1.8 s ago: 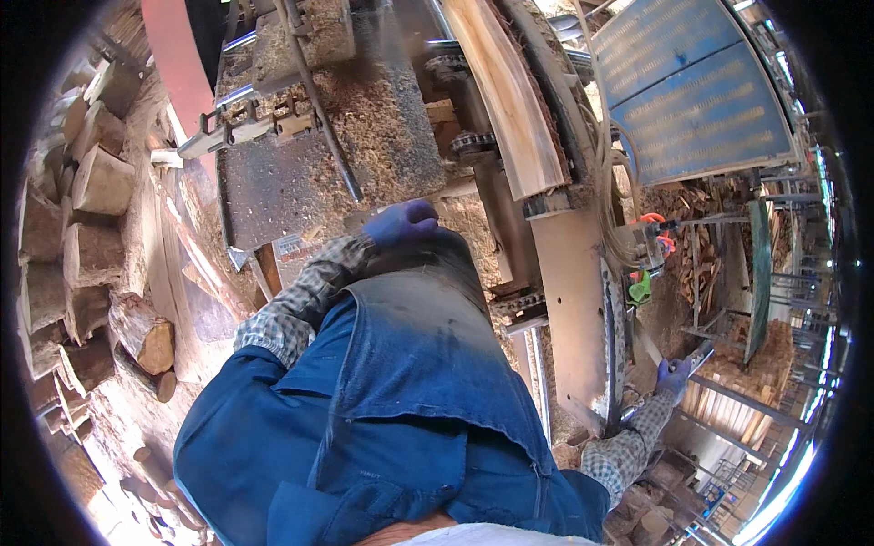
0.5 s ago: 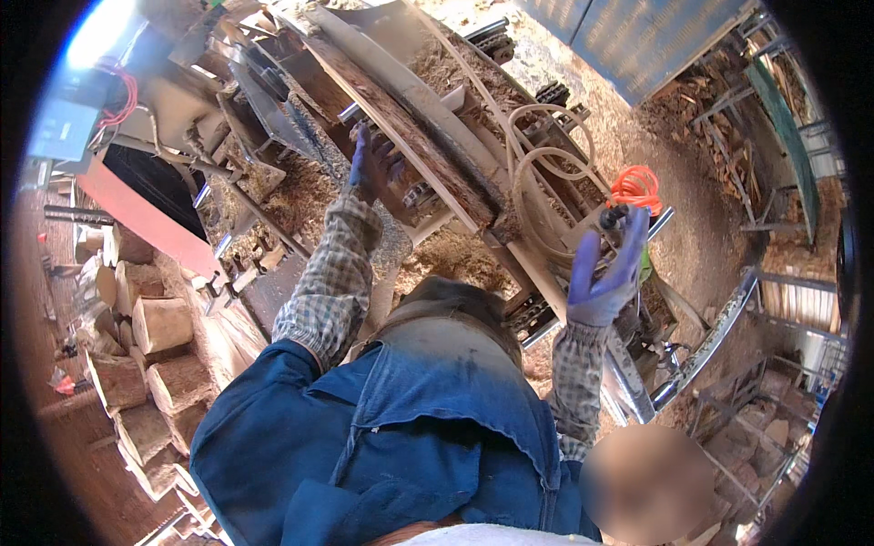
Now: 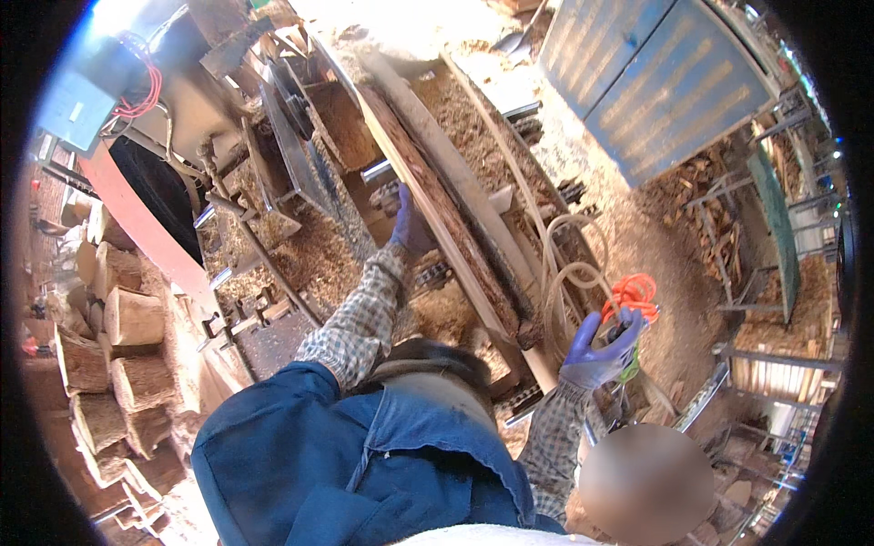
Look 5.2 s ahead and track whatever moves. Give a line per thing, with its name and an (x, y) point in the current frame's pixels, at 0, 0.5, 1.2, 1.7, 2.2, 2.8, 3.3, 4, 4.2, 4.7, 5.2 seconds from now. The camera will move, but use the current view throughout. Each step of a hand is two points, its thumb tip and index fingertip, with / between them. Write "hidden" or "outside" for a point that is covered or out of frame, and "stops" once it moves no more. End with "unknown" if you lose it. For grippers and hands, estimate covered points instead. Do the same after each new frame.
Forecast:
sawn wooden plank: (437, 212) (417, 107) (386, 242) (316, 203) (304, 177) (298, 128) (290, 157) (293, 133) (285, 133) (282, 132) (293, 123)
sawmill carriage with handlebar and orange hose: (553, 307) (553, 307) (553, 307) (553, 307) (553, 307) (553, 307) (553, 307) (548, 247) (546, 240) (535, 239) (487, 211)
left hand: (397, 186)/(438, 195) (399, 122)/(418, 122) (383, 237)/(389, 209) (317, 185)/(288, 192) (313, 193)/(291, 200) (323, 186)/(298, 197) (317, 176)/(295, 181) (293, 159)/(275, 158) (288, 163)/(272, 163) (298, 160)/(281, 165) (313, 151)/(295, 156)
right hand: (602, 315)/(640, 308) (620, 274)/(672, 264) (439, 317)/(447, 261) (362, 298)/(361, 252) (346, 275)/(345, 221) (323, 220)/(333, 173) (523, 248)/(534, 222) (664, 378)/(652, 372) (663, 378)/(653, 372) (667, 391)/(655, 386) (627, 375)/(612, 371)

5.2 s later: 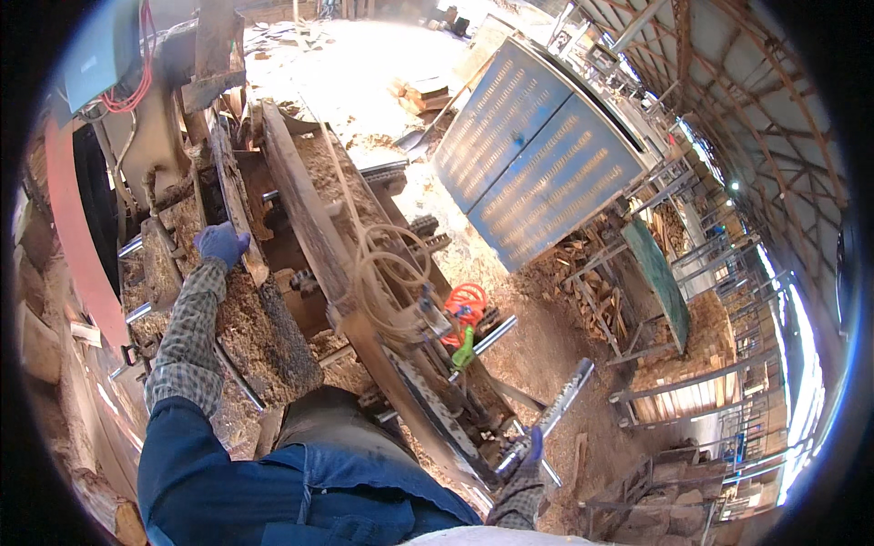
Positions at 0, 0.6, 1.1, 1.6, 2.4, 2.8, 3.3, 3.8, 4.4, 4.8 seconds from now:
sawmill carriage with handlebar and orange hose: (389, 307) (359, 294) (345, 290) (330, 283) (360, 305) (351, 300) (349, 294) (334, 267) (312, 229) (308, 211)
chrome handwheel: hidden hidden hidden hidden (477, 447) hidden hidden hidden (422, 388) (407, 363)
left hand: (245, 235)/(226, 236) (241, 227)/(224, 227) (241, 233)/(228, 229) (252, 244)/(234, 245) (468, 463)/(462, 437) (450, 455)/(453, 443) (440, 447)/(442, 445) (421, 420)/(419, 415) (396, 377)/(388, 366) (372, 345)/(366, 334)
right hand: (539, 427)/(523, 429) (500, 452)/(502, 448) (512, 426)/(499, 432) (484, 449)/(484, 438) (475, 439)/(480, 440) (468, 441)/(474, 442) (463, 445)/(464, 434) (443, 410)/(450, 404) (420, 369)/(424, 363) (399, 336)/(400, 328)

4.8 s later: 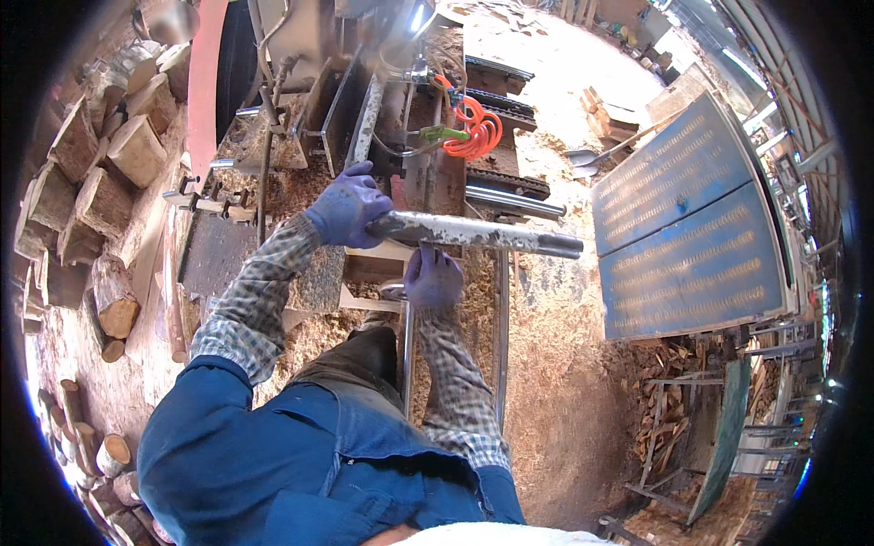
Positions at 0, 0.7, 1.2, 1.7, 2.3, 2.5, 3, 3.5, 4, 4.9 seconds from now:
sawmill carriage with handlebar and orange hose: (406, 109) (407, 113) (411, 107) (420, 127) stops
long dark metal lever: (265, 164) (265, 164) (265, 164) (281, 161) (219, 159) (205, 189) (204, 197) stops
long reddish wooden stick: (172, 280) (172, 280) (172, 280) (172, 280) (172, 280) (172, 280) (170, 279) (178, 303) (188, 365) (291, 375)
left hand: (378, 232)/(378, 216) (387, 239)/(381, 218) (404, 232)/(403, 203) (275, 245)/(287, 250) (197, 223)/(205, 234) (174, 241)/(180, 247) (194, 301)/(193, 311) (198, 324)/(201, 327) (242, 425)/(258, 429) (327, 534)/(346, 527)
right hand: (417, 253)/(424, 247) (415, 261)/(422, 251) (416, 265)/(439, 247) (425, 444)/(434, 439) (363, 396)/(374, 385) (364, 406)/(375, 396) (360, 439)/(374, 433) (247, 402)/(261, 386) (253, 482)/(262, 445) outside

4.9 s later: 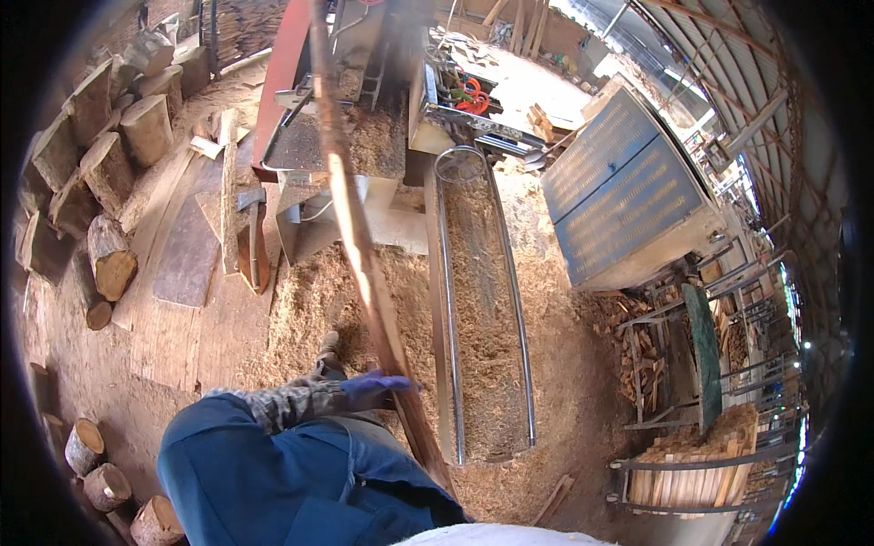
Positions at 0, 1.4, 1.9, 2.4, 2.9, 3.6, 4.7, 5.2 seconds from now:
long dark metal lever: (294, 109) (294, 107) (312, 80) (303, 85) stops
long reddish wooden stick: (355, 239) (389, 258) (398, 252) (398, 273) (387, 292) (384, 81) (402, 189) (428, 190)
left hand: (398, 383)/(412, 384) (256, 158)/(268, 167) (272, 110)/(269, 119) (361, 337)/(370, 359) (386, 377)/(406, 403) (384, 104)/(395, 124) (420, 291)/(408, 294) (434, 235)/(447, 253)
right hand: (440, 523)/(448, 513) (413, 465)/(432, 454) (411, 470)/(432, 461) (407, 478)/(433, 466) (390, 485)/(410, 470) (372, 158)/(373, 177) (414, 369)/(397, 371) (471, 358)/(470, 324)

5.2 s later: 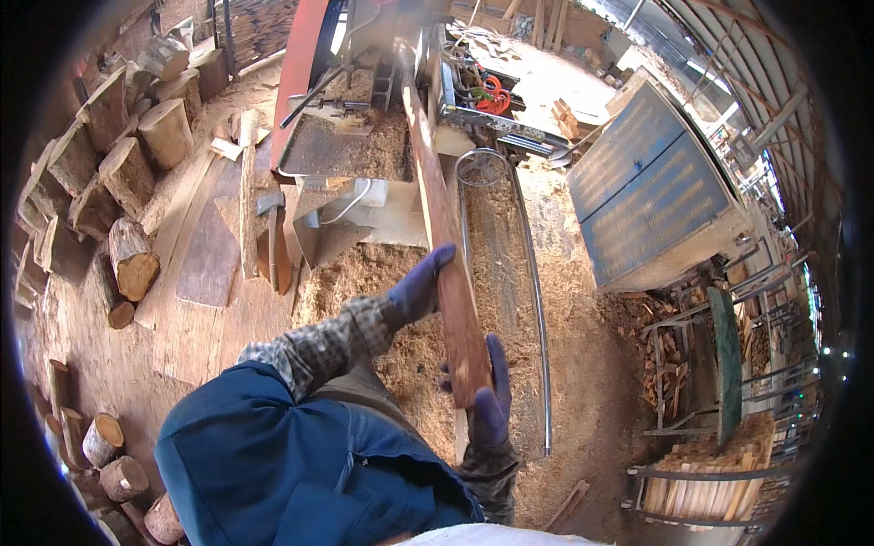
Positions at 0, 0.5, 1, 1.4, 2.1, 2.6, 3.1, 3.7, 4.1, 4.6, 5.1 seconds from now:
chrome handwheel: (481, 168) (481, 168) (481, 168) (481, 168) (481, 168) (481, 168) (481, 168) (481, 168) (481, 168) (478, 164) (479, 151)
long reddish wooden stick: (437, 212) (403, 103) (410, 136) (433, 207) (427, 236) (322, 269) (301, 245) (248, 216) (262, 185) stops
left hand: (448, 251)/(463, 268) (405, 136)/(423, 153) (426, 189)/(427, 202) (441, 264)/(446, 279) (459, 347)/(457, 350) (363, 288)/(367, 297) (285, 222)/(287, 230) (270, 232)/(258, 236) (348, 177)/(336, 157) (483, 120)/(469, 120) (480, 122)/(470, 118)
right hand: (481, 384)/(483, 344) (401, 178)/(409, 166) (423, 231)/(419, 229) (469, 418)/(465, 405) (479, 468)/(479, 469) (514, 465)/(505, 467) (433, 284)/(424, 295) (378, 263)/(378, 269) (484, 197)/(499, 192) (476, 159)/(479, 168) (474, 153)/(476, 147)

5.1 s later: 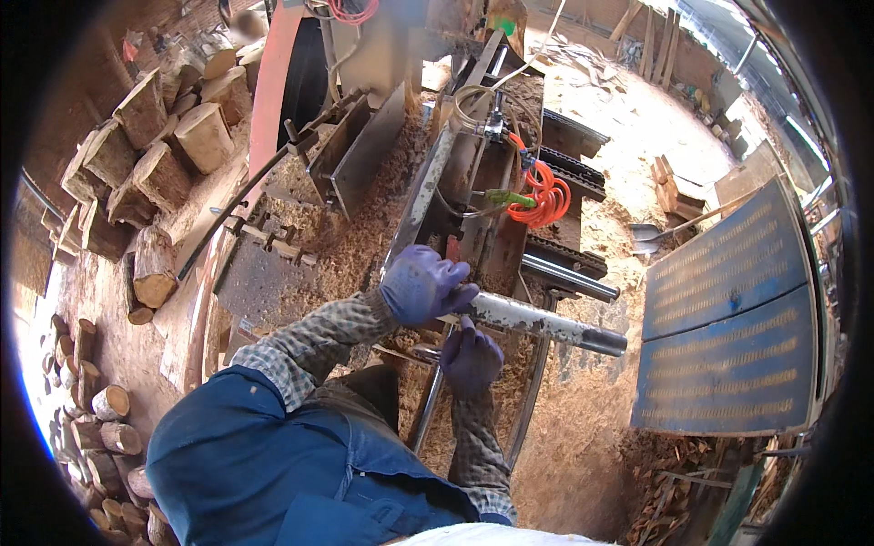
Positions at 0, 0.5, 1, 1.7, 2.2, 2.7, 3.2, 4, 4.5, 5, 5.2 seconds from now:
sawmill carriage with handlebar and orange hose: (471, 171) (490, 130) (486, 117) (497, 118) (512, 124) (516, 126) (516, 127) (516, 134) (500, 198) (483, 312) (473, 365)
chrome handwheel: (445, 356) (473, 280) (486, 257) (500, 263) (516, 269) (517, 272) (515, 267) (509, 280) (484, 394) (468, 493) hidden
left hand: (472, 292)/(455, 279) (496, 197)/(476, 192) (504, 174)/(482, 169) (523, 190)/(498, 197) (541, 198)/(515, 202) (545, 201)/(518, 205) (550, 195)/(525, 199) (545, 208)/(520, 211) (525, 340)/(500, 330) (491, 490)/(490, 465) outside/(471, 542)
right hand: (457, 332)/(467, 319) (482, 246)/(488, 254) (457, 224)/(472, 234) (514, 244)/(513, 262) (556, 260)/(542, 271) (545, 257)/(540, 270) (519, 244)/(534, 257) (512, 261)/(520, 269) (495, 373)/(504, 388) (494, 471)/(494, 481) (494, 507)/(494, 503)

